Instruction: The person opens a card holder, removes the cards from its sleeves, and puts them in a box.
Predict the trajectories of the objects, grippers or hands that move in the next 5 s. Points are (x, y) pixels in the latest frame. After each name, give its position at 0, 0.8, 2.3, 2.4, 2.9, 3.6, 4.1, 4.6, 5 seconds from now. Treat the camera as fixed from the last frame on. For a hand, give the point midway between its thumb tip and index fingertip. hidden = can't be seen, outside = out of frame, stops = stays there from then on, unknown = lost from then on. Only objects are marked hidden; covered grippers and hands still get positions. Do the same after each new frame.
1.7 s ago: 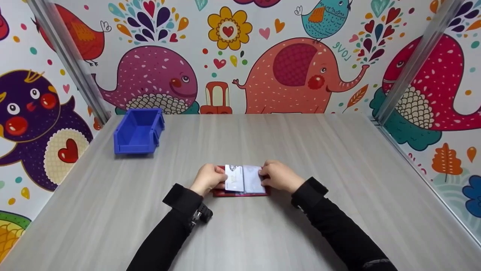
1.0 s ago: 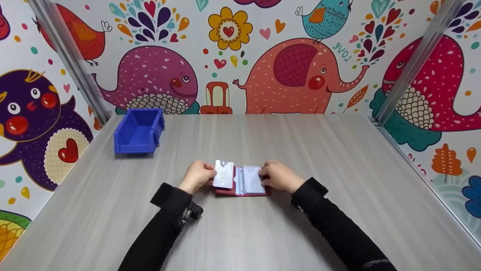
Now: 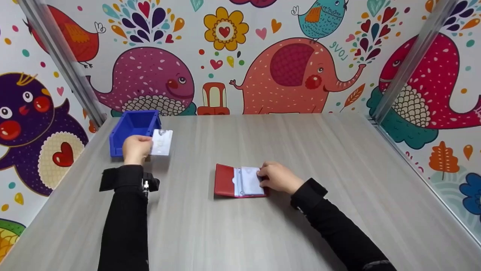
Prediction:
white card: (161, 142) (141, 133) (139, 140) stops
left hand: (151, 145) (128, 138) (128, 133) (128, 133) (139, 135) (159, 145) (185, 153) (211, 164) (226, 176)

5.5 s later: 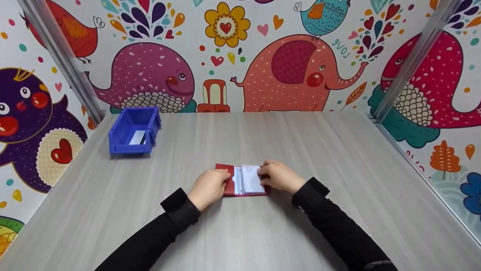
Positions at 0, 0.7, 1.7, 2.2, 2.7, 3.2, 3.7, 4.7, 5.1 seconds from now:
left hand: (225, 187) (224, 191) (223, 191) (222, 191) (222, 191) (221, 191) (225, 189) (240, 190) (240, 189)

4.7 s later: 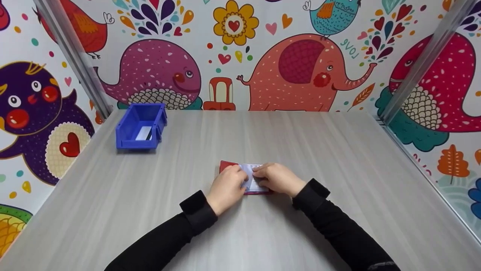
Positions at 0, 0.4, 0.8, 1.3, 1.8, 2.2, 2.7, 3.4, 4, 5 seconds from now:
left hand: (244, 188) (244, 187) (244, 187) (242, 187) (241, 183) (232, 179) (226, 182) (224, 184) (223, 187) (233, 180)
right hand: (256, 183) (256, 182) (257, 181) (260, 176) (263, 173) (263, 176) (263, 178) (264, 183) stops

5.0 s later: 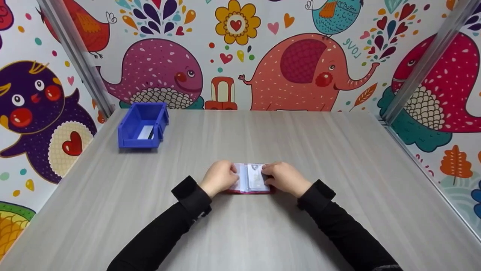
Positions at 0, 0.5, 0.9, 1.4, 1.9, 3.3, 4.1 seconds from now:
left hand: (234, 179) (243, 179) (244, 179) stops

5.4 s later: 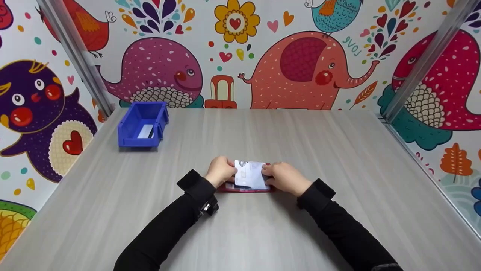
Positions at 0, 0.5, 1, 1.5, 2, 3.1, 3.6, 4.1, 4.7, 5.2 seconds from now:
white card: (243, 173) (239, 173) (221, 163) (185, 146) (162, 134) (136, 126) (135, 123) (135, 122) (147, 126) (147, 126)
left hand: (234, 174) (230, 173) (212, 163) (177, 149) (152, 140) (126, 136) (126, 132) (124, 130) (129, 127) (131, 127)

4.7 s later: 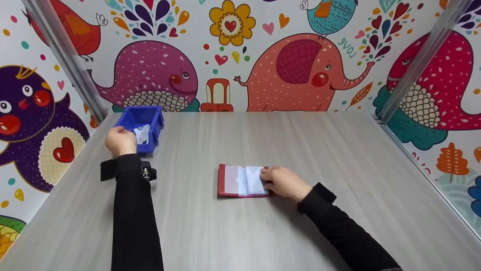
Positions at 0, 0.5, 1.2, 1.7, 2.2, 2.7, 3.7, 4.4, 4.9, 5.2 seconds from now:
left hand: (122, 133) (125, 133) (151, 137) (183, 146) (213, 161) (231, 181) (229, 191) stops
right hand: (267, 189) (269, 189) (267, 189) (267, 189) (267, 189) (268, 189) (268, 188) (262, 180) stops

